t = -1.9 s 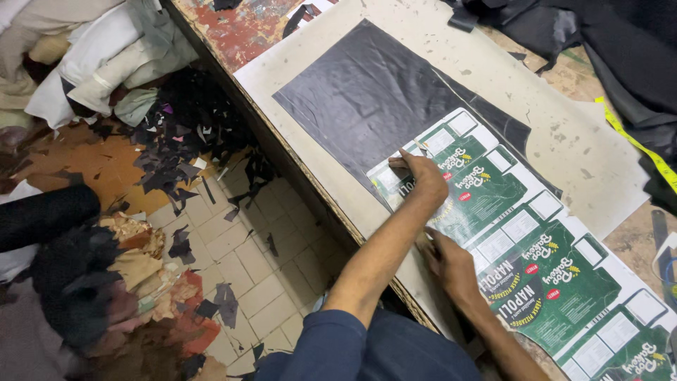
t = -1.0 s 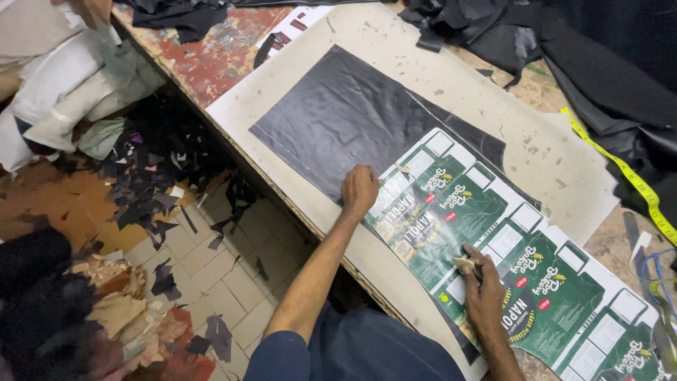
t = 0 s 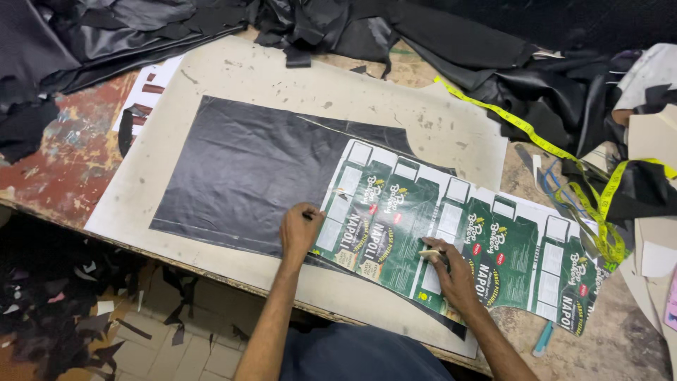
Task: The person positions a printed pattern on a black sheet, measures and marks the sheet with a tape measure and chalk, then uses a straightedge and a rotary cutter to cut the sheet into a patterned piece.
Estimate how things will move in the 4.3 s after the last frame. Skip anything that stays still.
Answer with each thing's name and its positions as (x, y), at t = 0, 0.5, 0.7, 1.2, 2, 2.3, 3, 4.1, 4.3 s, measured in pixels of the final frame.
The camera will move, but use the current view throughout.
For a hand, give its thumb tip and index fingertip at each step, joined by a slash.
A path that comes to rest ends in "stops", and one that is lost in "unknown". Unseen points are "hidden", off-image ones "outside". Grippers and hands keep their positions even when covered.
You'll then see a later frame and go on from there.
green printed cardboard pattern: (450, 235) (456, 234) (458, 244) (474, 253) (537, 258) (529, 252) (501, 244) (467, 237) (460, 235)
pale yellow tailor's chalk: (429, 254) (487, 286) (530, 294) (514, 303) (613, 282) (623, 284) stops
left hand: (323, 214)/(317, 215) (332, 212)/(330, 201) (329, 223)/(326, 212) (338, 239)/(333, 226) (478, 164)/(477, 153) (437, 177)/(437, 163) (359, 187)/(360, 163) (391, 257)/(394, 251) (391, 258)/(392, 252)
right hand: (434, 255)/(433, 248) (496, 292)/(496, 276) (539, 298)/(540, 282) (525, 306)/(522, 291) (622, 291)/(632, 285) (581, 303)/(605, 284) (457, 295)/(455, 278) (441, 279)/(439, 271) (441, 280)/(438, 273)

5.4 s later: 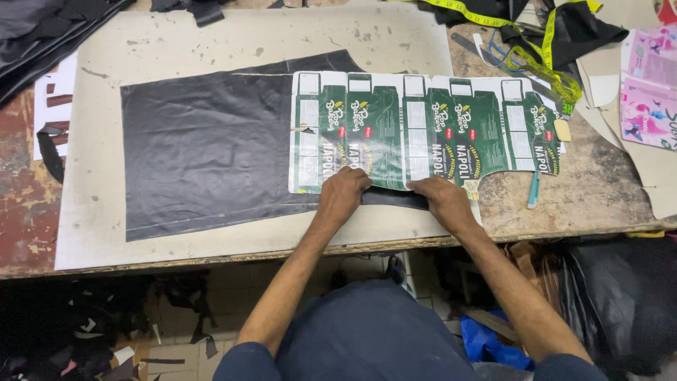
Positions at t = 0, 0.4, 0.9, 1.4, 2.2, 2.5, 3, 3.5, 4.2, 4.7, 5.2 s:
left hand: (363, 184)/(367, 185) (360, 188)/(368, 185) (361, 188)/(369, 183) (358, 189)/(366, 183) (367, 175)/(366, 170) (370, 177)/(367, 173) (363, 193)/(370, 186) (367, 189)/(366, 182) (373, 186)/(364, 129) (372, 189)/(363, 133) (371, 194)/(359, 138)
right hand: (426, 190)/(409, 183) (430, 195)/(411, 184) (430, 193)/(410, 183) (425, 192)/(409, 182) (419, 176)/(414, 170) (424, 180)/(415, 175) (429, 196)/(410, 185) (414, 197)/(410, 185) (380, 94)/(404, 63) (374, 87)/(397, 56) (377, 160)/(394, 128)

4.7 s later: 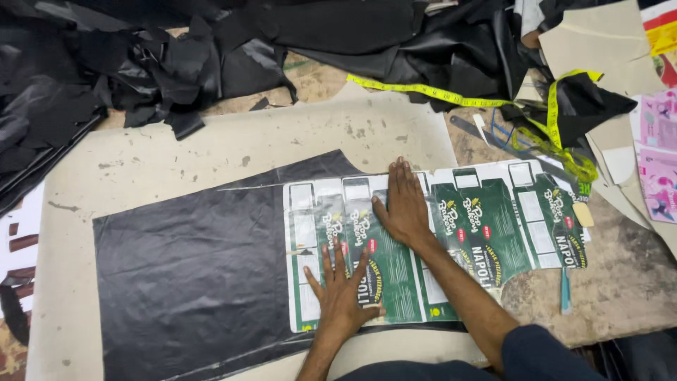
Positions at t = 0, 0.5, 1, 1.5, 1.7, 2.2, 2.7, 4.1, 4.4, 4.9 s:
green printed cardboard pattern: (434, 241) (431, 224) (435, 228) (464, 228) (462, 209) (501, 209) (491, 211) (423, 240) stops
yellow tape measure: (553, 127) (553, 127) (553, 127) (553, 127) (553, 127) (553, 127) (553, 127) (552, 123) (549, 125) (465, 99)
left hand: (385, 310)/(367, 244) (384, 314)/(363, 249) (341, 295)/(294, 276) (392, 277)/(394, 284) (494, 290)/(490, 284) (602, 292)/(601, 287) (547, 294)/(552, 286) (390, 262)/(340, 246) (380, 260)/(336, 247) (314, 239)/(302, 232)
right hand: (372, 191)/(394, 154) (386, 276)/(401, 236) (422, 241)/(416, 210) (421, 242)/(417, 213) (443, 250)/(443, 213) (465, 268)/(459, 238) (444, 247)/(435, 218) (475, 106)/(467, 94) (408, 91)/(408, 74) (361, 84)/(363, 83)

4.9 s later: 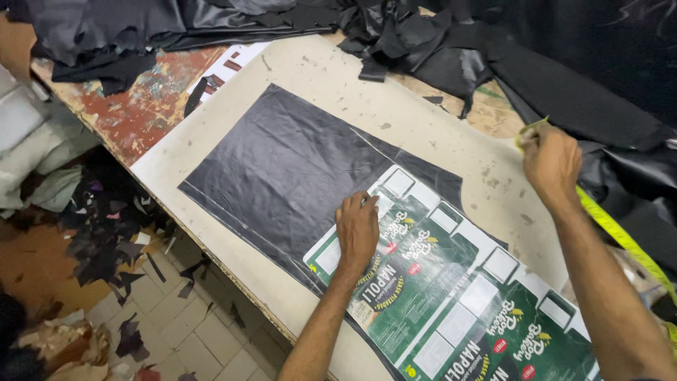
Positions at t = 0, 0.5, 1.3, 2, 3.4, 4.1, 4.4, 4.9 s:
pale yellow tailor's chalk: hidden hidden hidden hidden (558, 277) (342, 142) (341, 143) (395, 179)
yellow tape measure: (619, 233) (465, 242) (449, 225) (480, 252) (495, 274) (401, 193) (403, 193) (438, 219)
left hand: (377, 208)/(375, 196) (354, 180)/(348, 170) (365, 177)/(356, 161) (378, 185)/(360, 167) (385, 194)/(361, 169) (377, 174)/(357, 156) (377, 173)/(357, 157) (357, 161)/(345, 141)
right hand: (525, 139)/(528, 140) (371, 174)/(374, 177) (382, 180)/(386, 180) (393, 224)/(398, 203) (571, 292)/(577, 284) (358, 142)/(346, 134) (356, 143)/(345, 134) (400, 185)/(404, 179)

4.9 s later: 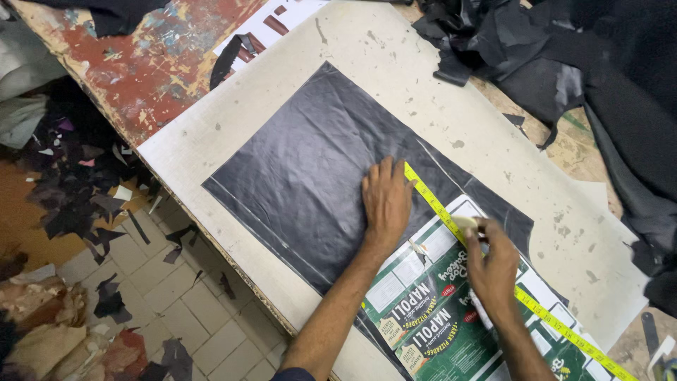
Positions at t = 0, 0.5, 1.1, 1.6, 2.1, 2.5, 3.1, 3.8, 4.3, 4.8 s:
green printed cardboard pattern: (481, 333) (481, 333) (481, 333) (481, 333) (481, 333) (481, 333) (481, 333) (481, 333) (481, 333) (522, 373)
pale yellow tailor's chalk: (464, 224) (445, 260) (445, 260) (445, 260) (443, 259) (369, 235) (318, 223) (436, 361) outside outside
yellow tape measure: (524, 298) (525, 308) (475, 352) (473, 350) (505, 357) (461, 346) (456, 337) (511, 354) (529, 351) (529, 351)
left hand: (414, 184)/(404, 158) (405, 172)/(406, 165) (334, 216)/(332, 211) (326, 220)/(322, 213) (350, 252)/(332, 227) (353, 260)/(331, 234) (350, 254)/(333, 237) (381, 236)/(384, 224) (380, 325)/(362, 308) (378, 316)/(361, 301)
right hand: (468, 231)/(471, 223) (461, 257)/(472, 244) (395, 307)/(397, 304) (388, 301)/(392, 304) (440, 271)/(455, 252) (390, 246)/(377, 227) (333, 221)/(324, 210) (447, 361)/(440, 347) outside outside

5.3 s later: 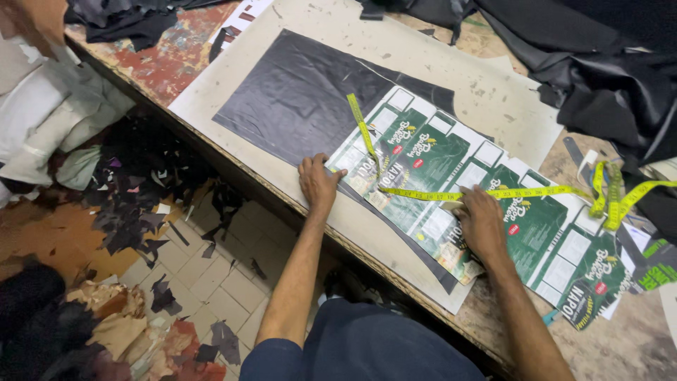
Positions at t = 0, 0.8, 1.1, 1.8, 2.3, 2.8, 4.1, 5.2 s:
green printed cardboard pattern: (471, 196) (471, 194) (462, 199) (458, 195) (456, 190) (457, 190) (458, 188) (458, 182)
pale yellow tailor's chalk: (453, 205) (668, 267) outside (661, 290) stops
yellow tape measure: (502, 194) (621, 210) (605, 206) stops
left hand: (344, 174)/(325, 158) (344, 175)/(329, 158) (342, 175)/(346, 159) (384, 186)/(345, 148) (377, 178)/(346, 148) (381, 186)/(348, 145) (331, 159)/(319, 153) (320, 154)/(319, 154)
right hand: (460, 211)/(463, 200) (660, 279)/(676, 280) (664, 306)/outside (404, 234)/(419, 195) (416, 242)/(426, 211) (418, 230)/(430, 202) (431, 242)/(430, 223) (436, 259)/(434, 253)

